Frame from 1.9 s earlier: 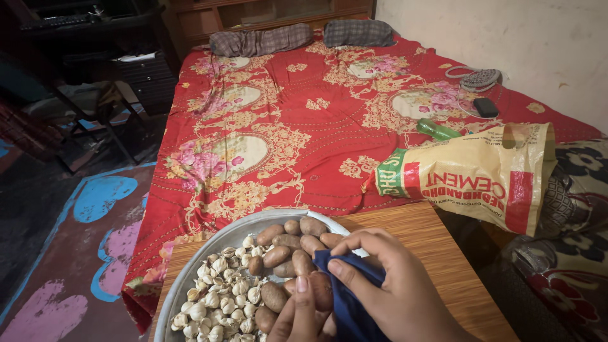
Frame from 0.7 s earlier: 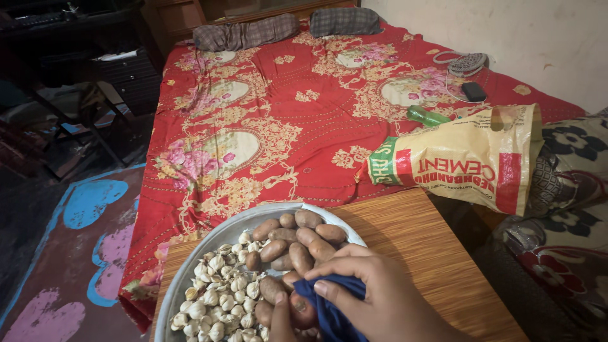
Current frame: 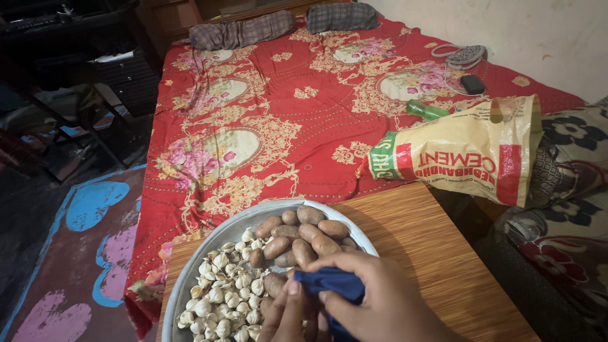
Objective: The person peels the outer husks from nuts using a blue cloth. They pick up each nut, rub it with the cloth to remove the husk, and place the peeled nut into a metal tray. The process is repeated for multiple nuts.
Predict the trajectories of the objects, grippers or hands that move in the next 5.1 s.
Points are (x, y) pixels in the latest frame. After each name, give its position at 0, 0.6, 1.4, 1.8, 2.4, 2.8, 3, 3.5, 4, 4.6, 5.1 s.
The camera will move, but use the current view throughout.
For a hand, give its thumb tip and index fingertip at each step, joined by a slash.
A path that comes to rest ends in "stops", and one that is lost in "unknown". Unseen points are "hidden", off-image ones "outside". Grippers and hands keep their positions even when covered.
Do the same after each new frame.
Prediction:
dark blue cloth: (334, 289) (342, 301) (339, 297) (348, 297) (350, 310) (351, 315) (353, 319) (355, 336) (384, 338) (380, 333) (373, 336)
small reddish onion: (306, 300) (309, 291) (305, 291) (312, 296) (321, 301) (322, 316) (323, 322) outside (346, 328) (341, 316) (329, 310)
left hand: (295, 285)/(303, 285) (308, 285)/(302, 290) (304, 287)/(301, 287) (316, 303)/(314, 285) (310, 304)/(313, 299) (302, 306)/(319, 305) (307, 309)/(323, 307) (313, 318)/(322, 317) (341, 318)/(341, 306) (353, 316)/(335, 304) (342, 309)/(322, 290)
right hand: (327, 298)/(313, 272) (326, 294)/(317, 285) (326, 305)/(323, 291) (336, 285)/(325, 269) (347, 305)/(330, 281) (346, 311)/(327, 291) (351, 325)/(329, 306) outside/(332, 323) (367, 340)/(358, 308) (366, 322)/(361, 302) (365, 318)/(357, 316)

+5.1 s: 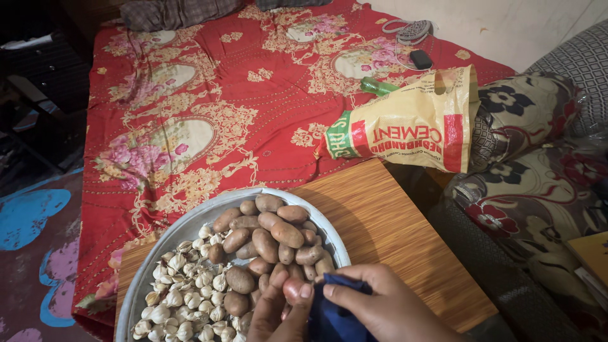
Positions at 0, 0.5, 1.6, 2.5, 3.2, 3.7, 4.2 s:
dark blue cloth: (335, 310) (342, 299) (340, 298) (359, 309) (353, 320) (354, 302) (342, 304)
small reddish onion: (295, 291) (309, 292) (300, 290) (325, 300) (317, 305) hidden hidden
left hand: (307, 288)/(288, 273) (316, 292)/(305, 284) (304, 287)/(300, 281) (323, 294)/(324, 286) (317, 298)/(313, 294) (336, 300)/(328, 287) (292, 287)/(293, 288)
right hand: (326, 294)/(321, 293) (330, 296)/(319, 281) (322, 291)/(324, 285) (341, 305)/(332, 277) (335, 323)/(338, 318) (338, 296)/(336, 272) (324, 307)/(323, 294)

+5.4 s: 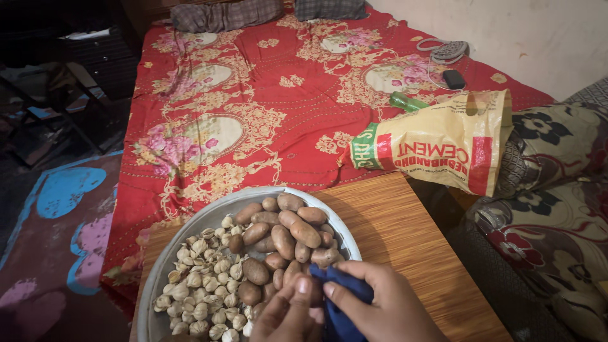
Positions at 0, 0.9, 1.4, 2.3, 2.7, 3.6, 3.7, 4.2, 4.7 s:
dark blue cloth: (342, 298) (340, 288) (332, 286) (338, 271) (328, 274) (325, 272) (324, 275) (328, 270) (324, 276)
small reddish onion: (308, 290) hidden hidden (298, 220) (286, 239) (289, 256) (279, 256) (300, 260) (283, 253)
left hand: (300, 283)/(304, 285) (311, 281)/(303, 287) (294, 275)/(292, 277) (295, 215)/(296, 212) (281, 224)/(282, 228) (283, 250)/(287, 245) (272, 250)/(277, 245) (289, 255)/(291, 248) (289, 253)/(267, 244)
right hand: (327, 291)/(319, 274) (325, 285)/(322, 271) (320, 288)/(318, 264) (338, 249)/(329, 223) (322, 253)/(316, 234) (312, 244)/(306, 225) (310, 258)/(304, 242) (316, 245)/(310, 230) (312, 260)/(311, 250)

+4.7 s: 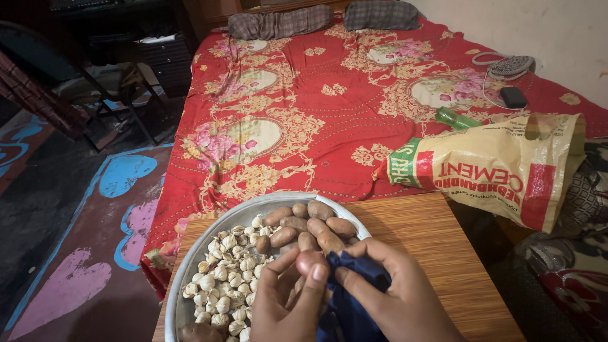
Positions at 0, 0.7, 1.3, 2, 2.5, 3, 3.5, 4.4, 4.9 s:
dark blue cloth: (351, 296) (349, 295) (355, 291) (354, 305) (354, 310) (354, 319) (352, 312) (354, 307) (346, 318)
small reddish onion: (312, 264) (309, 273) (332, 268) (321, 261) (316, 265) (321, 266) (322, 267) (324, 270) (318, 270)
left hand: (318, 265)/(296, 252) (312, 263)/(309, 252) (337, 268)/(329, 250) (321, 265)/(308, 247) (316, 271)/(308, 260) (322, 270)/(307, 261) (323, 270)/(310, 258) (326, 272)/(310, 259) (317, 272)/(304, 260)
right hand: (341, 277)/(341, 267) (339, 276)/(338, 269) (348, 261)/(342, 254) (347, 269)/(333, 261) (345, 275)/(335, 279) (345, 282)/(336, 280) (346, 271)/(335, 272) (352, 275)/(341, 274) (341, 295)/(334, 285)

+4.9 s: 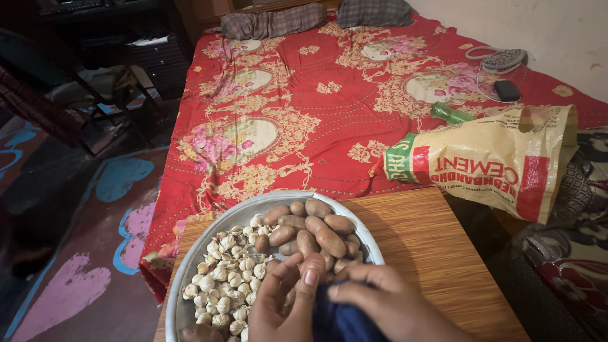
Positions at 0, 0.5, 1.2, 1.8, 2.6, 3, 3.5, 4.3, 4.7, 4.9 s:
dark blue cloth: (342, 314) (348, 307) (350, 324) outside (293, 326) outside (223, 341) (231, 320) (232, 317) (256, 297)
small reddish onion: (313, 267) (316, 272) (319, 288) (298, 310) (254, 287) (225, 279) (233, 294) (195, 263) (211, 264) (215, 260)
left hand: (312, 269)/(300, 258) (318, 272)/(303, 263) (320, 288)/(307, 280) (295, 304)/(298, 300) (231, 297)/(267, 279) (210, 285)/(244, 272) (208, 292)/(243, 271) (182, 284)/(202, 246) (197, 279)/(211, 249) (199, 277)/(218, 248)
right hand: (337, 291)/(330, 282) (340, 279)/(331, 276) (345, 296)/(347, 287) (317, 319)/(318, 316) (284, 276)/(283, 263) (237, 307)/(227, 276) (220, 308)/(208, 287) (218, 290)/(220, 265) (227, 279)/(221, 255) (258, 254)/(257, 234)

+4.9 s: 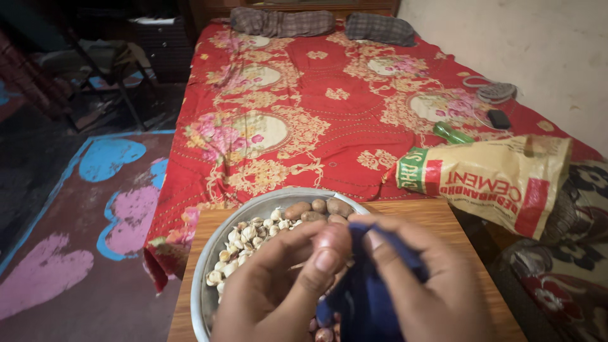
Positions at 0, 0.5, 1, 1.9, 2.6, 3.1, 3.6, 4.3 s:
dark blue cloth: (369, 283) (369, 273) (359, 276) (360, 277) (363, 280) (374, 286) (379, 271) (367, 275)
small reddish onion: (333, 244) (339, 249) (322, 246) (321, 253) (325, 261) (332, 266) (351, 273) (323, 259)
left hand: (327, 259)/(327, 234) (329, 260)/(335, 237) (316, 257)/(313, 236) (309, 257)/(310, 238) (321, 268)/(316, 264) (325, 272)/(328, 263) (349, 280)/(357, 271) (322, 270)/(321, 250)
right hand: (373, 242)/(361, 224) (367, 236)/(354, 219) (358, 243)/(342, 228) (351, 269)/(346, 234) (337, 284)/(331, 240) (340, 290)/(336, 250) (360, 252)/(358, 236) (347, 259)/(343, 247)

